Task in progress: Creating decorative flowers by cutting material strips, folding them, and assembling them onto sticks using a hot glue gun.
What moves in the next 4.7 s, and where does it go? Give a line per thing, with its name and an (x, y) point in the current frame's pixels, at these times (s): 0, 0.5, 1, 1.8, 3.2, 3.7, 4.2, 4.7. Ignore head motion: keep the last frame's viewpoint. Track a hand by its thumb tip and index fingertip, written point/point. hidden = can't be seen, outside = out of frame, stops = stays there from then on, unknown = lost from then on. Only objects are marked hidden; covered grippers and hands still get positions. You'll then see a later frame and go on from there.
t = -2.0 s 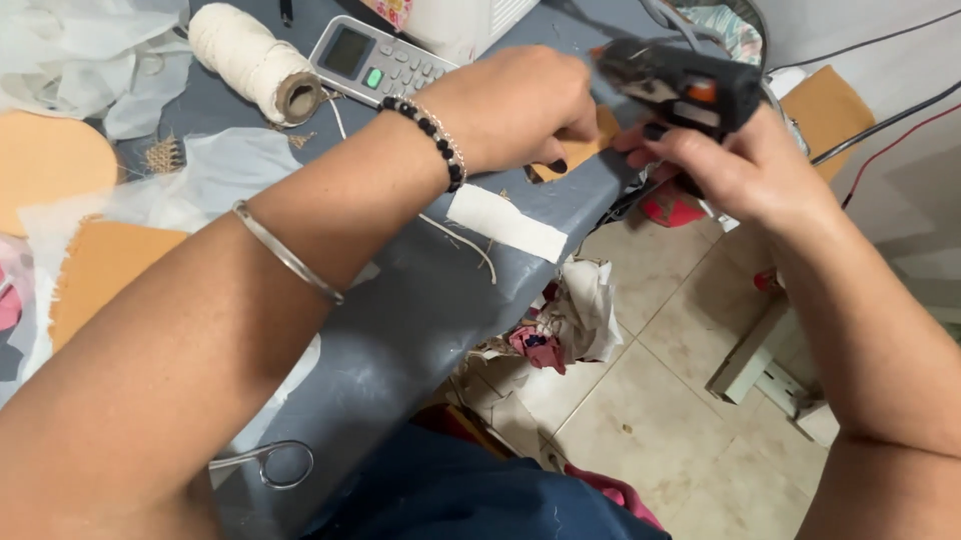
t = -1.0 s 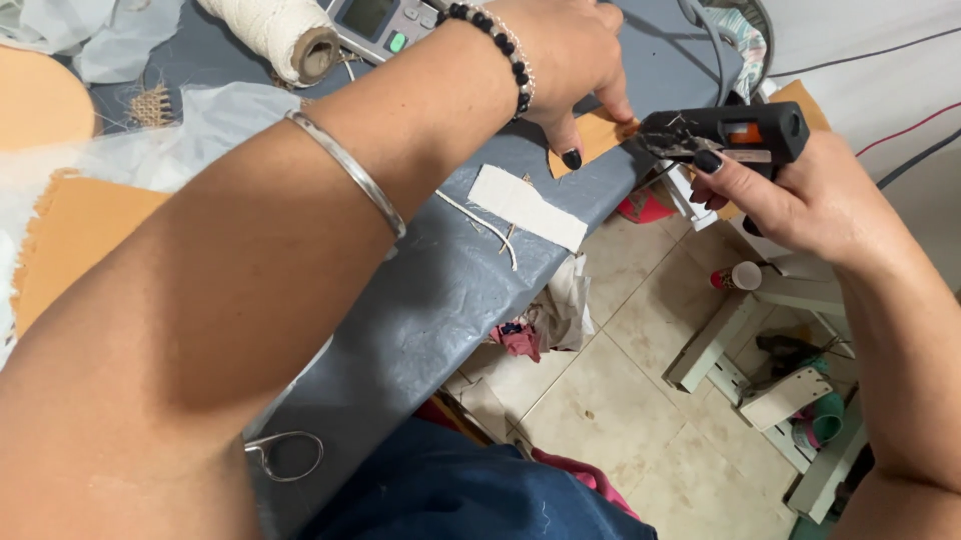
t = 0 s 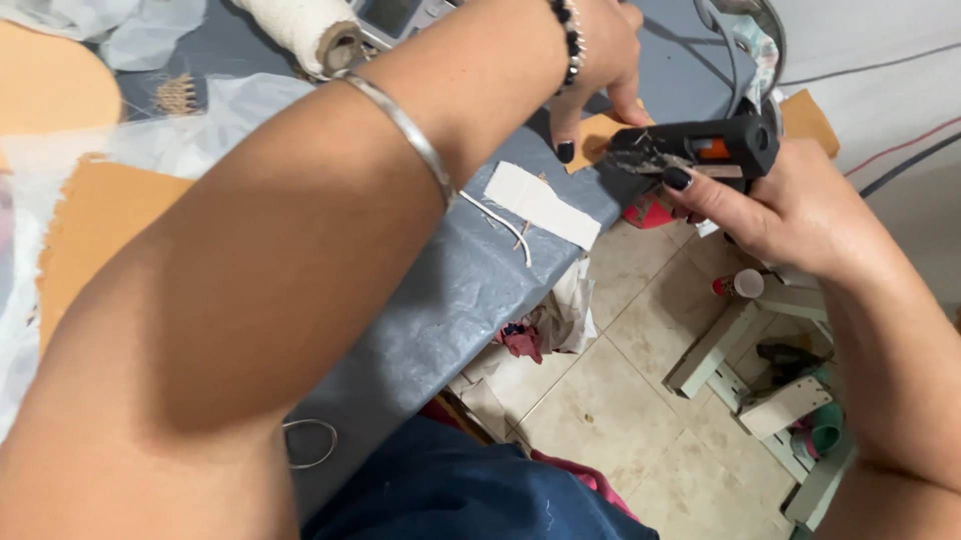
black hot glue gun: (706, 150) (694, 153) (695, 155) (708, 139) (736, 78) (677, 101) (674, 181) (674, 181)
small orange fabric piece: hidden hidden (599, 127) (594, 126) (587, 127) (564, 97) (557, 99) (452, 306)
right hand: (678, 183)/(682, 201) (672, 190)/(670, 208) (680, 191)/(674, 205) (687, 177)/(685, 194) (738, 129)/(752, 76) (723, 107)/(678, 22) (588, 59)/(581, 18) (514, 242)/(484, 231)

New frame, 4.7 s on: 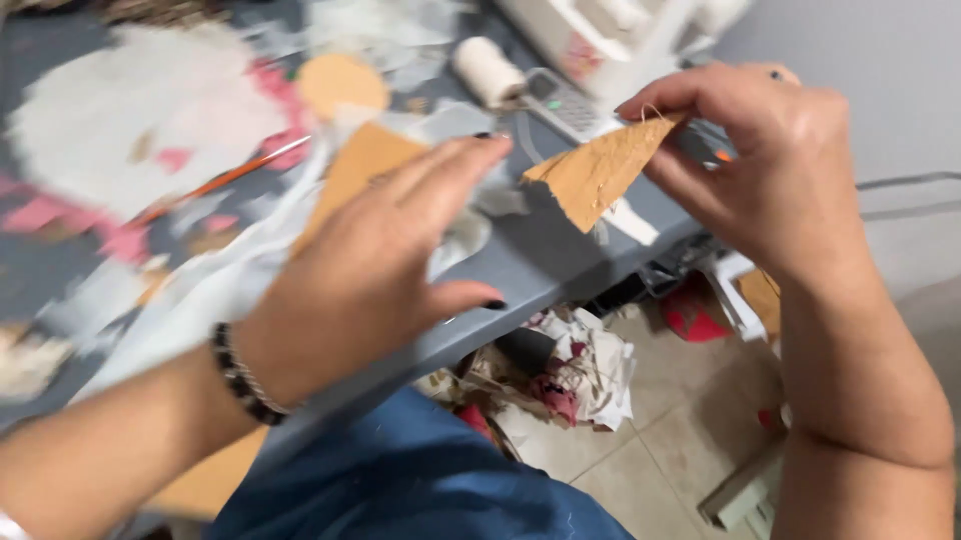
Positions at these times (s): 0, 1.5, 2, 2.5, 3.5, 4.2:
small orange fabric piece: (601, 170) outside outside outside outside (209, 369)
cream fabric flower on a stick: (27, 363) (27, 363) (27, 363) (27, 363) (27, 363) outside
left hand: (489, 305)/(498, 140) outside outside outside outside outside
right hand: (637, 140)/(632, 119) outside/(183, 531) (268, 529)/(306, 499) unknown

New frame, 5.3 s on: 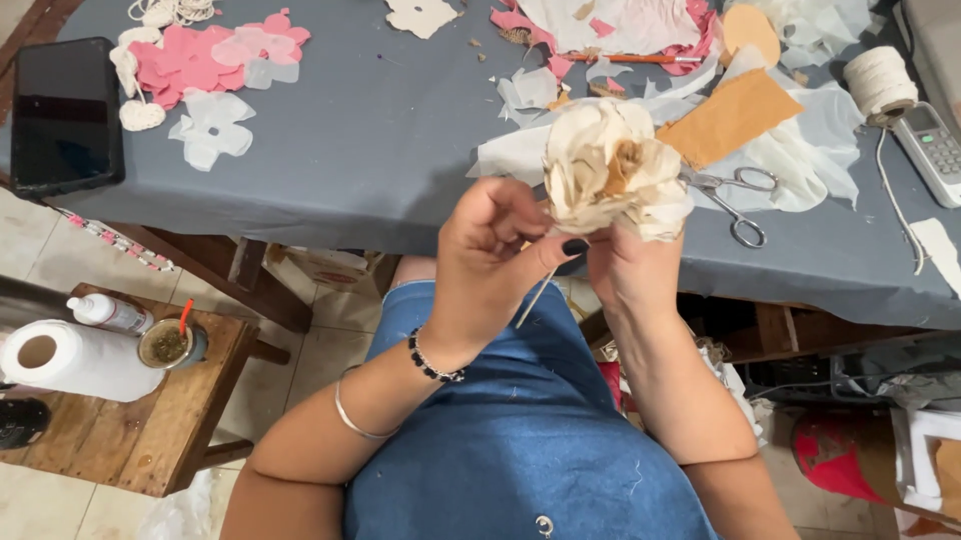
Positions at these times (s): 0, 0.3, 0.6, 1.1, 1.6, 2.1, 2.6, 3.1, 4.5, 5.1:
small orange fabric piece: (608, 229) (624, 195) (598, 192) (589, 187) (544, 207) (586, 208) (573, 205) (572, 205) (545, 252) (552, 248)
cream fabric flower on a stick: (608, 170) (599, 144) (591, 140) (581, 137) (593, 164) (567, 153) (553, 146) (552, 150) (537, 207) (542, 205)
left hand: (580, 237)/(547, 212) (576, 214)/(525, 173) (571, 207)/(545, 162) (556, 199)/(544, 176) (549, 217)/(535, 188) (532, 212)/(530, 195) (521, 209)/(530, 198) (527, 222)/(512, 197) (513, 249)/(497, 229) (499, 255)/(500, 241)
right hand: (599, 178)/(625, 145) (588, 185)/(587, 162) (575, 191)/(573, 171) (579, 193)/(587, 178) (552, 203)/(573, 166) (556, 201)/(577, 165) (598, 221)/(577, 188) (589, 230)/(577, 190) (508, 275)/(519, 249) (517, 272)/(536, 255)

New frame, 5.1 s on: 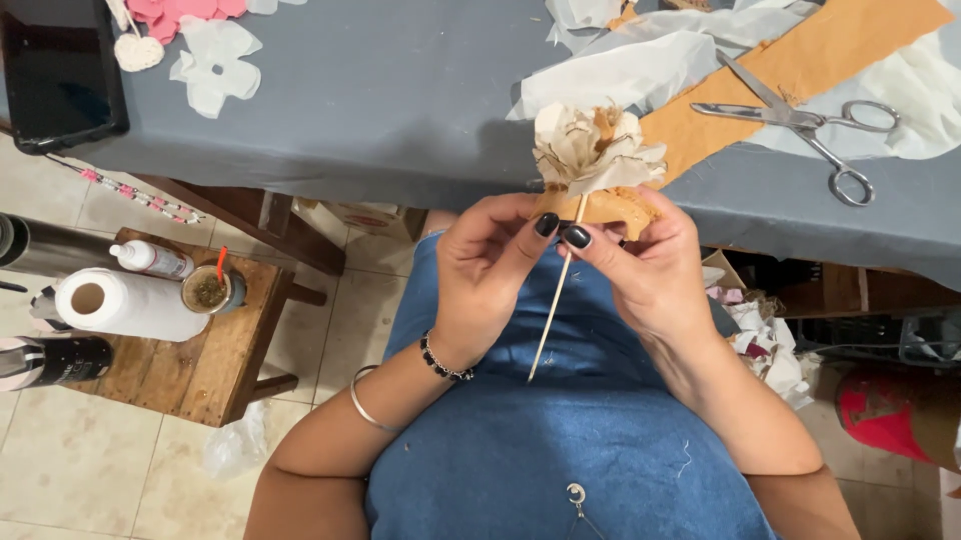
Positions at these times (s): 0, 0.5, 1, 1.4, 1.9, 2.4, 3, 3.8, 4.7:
small orange fabric piece: (607, 208) (606, 217) (611, 212) (616, 216) (571, 241) (533, 263) (653, 204) (651, 196) (729, 253)
cream fabric flower on a stick: (596, 154) (588, 159) (591, 159) (587, 158) (611, 224) (585, 222) (533, 217) (495, 208) (666, 220)
left hand: (543, 218)/(545, 202) (553, 219)/(532, 189) (573, 237)/(545, 214) (548, 215)/(531, 196) (574, 244)/(555, 229) (549, 265)/(538, 233) (528, 270)/(527, 241) (541, 242)/(565, 252) (663, 290)/(668, 317)
right hand: (563, 236)/(586, 215) (563, 243)/(587, 206) (585, 208)/(589, 187) (581, 216)/(583, 194) (586, 234)/(600, 202) (565, 255)/(581, 226) (621, 212)/(620, 199) (659, 202)/(659, 187) (679, 254)/(675, 249)

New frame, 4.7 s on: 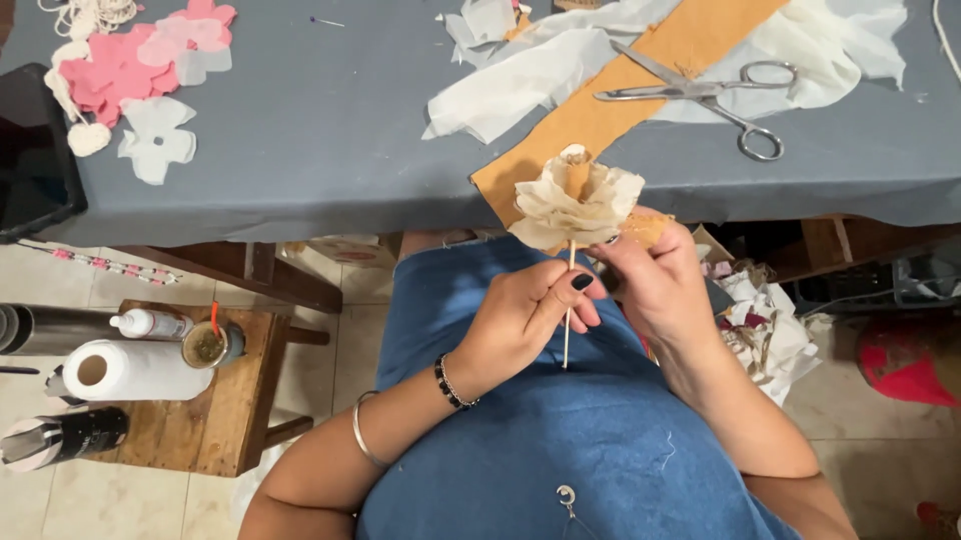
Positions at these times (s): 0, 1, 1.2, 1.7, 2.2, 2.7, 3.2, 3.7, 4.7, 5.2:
small orange fabric piece: (643, 228) (604, 222) (594, 222) (573, 210) (576, 217) (567, 219) (580, 206) (520, 168) (525, 178) (541, 188)
cream fabric flower on a stick: (577, 207) (557, 201) (550, 202) (525, 186) (521, 193) (508, 196) (542, 158) (556, 129) (532, 126) (519, 137)
left hand: (579, 273)/(596, 298) (553, 270)/(550, 289) (531, 263)/(503, 230) (497, 248)/(508, 232) (513, 233)/(507, 210) (515, 238)/(498, 211) (510, 206)/(493, 186) (507, 196)/(503, 181) (508, 201)/(517, 196) (512, 196)/(504, 181)
right hand: (599, 237)/(595, 232) (538, 241)/(558, 221) (531, 239)/(547, 208) (526, 230)/(538, 191) (528, 231)/(532, 208) (552, 236)/(547, 211) (545, 210)/(555, 182) (532, 218)/(546, 169) (538, 180)/(551, 164) (534, 192)/(540, 168)

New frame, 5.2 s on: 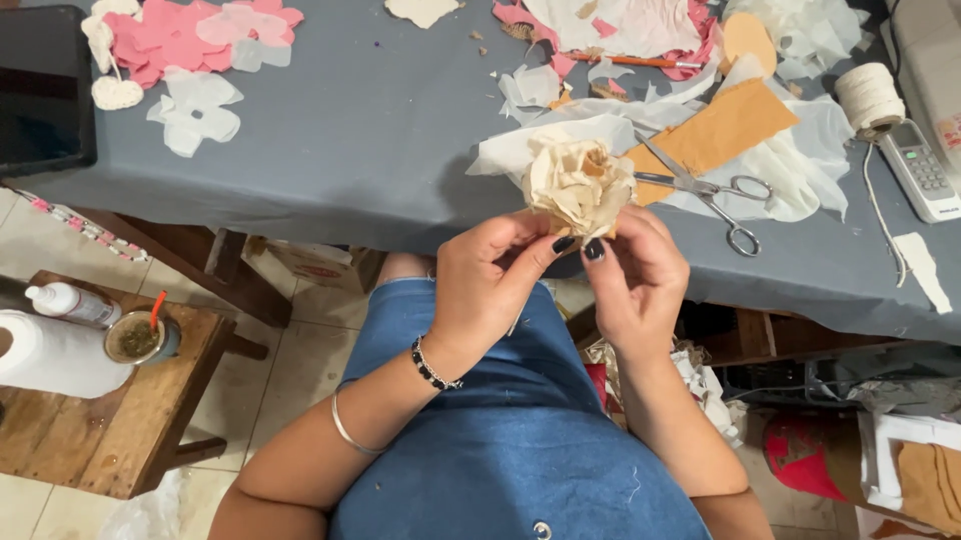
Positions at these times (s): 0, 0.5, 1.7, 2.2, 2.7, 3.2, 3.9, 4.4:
small orange fabric piece: (589, 235) hidden (573, 223) (573, 223) hidden hidden (568, 212) (562, 205)
cream fabric flower on a stick: (578, 187) (592, 193) (584, 172) (581, 166) (604, 192) (600, 195) (562, 150) (567, 150)
right hand: (584, 237)/(590, 218) (587, 232)/(594, 229) (597, 215)/(628, 209) (597, 220)/(652, 202) (586, 229)/(678, 175) (599, 229)/(685, 167) (605, 236)/(657, 227) (621, 245)/(658, 253)

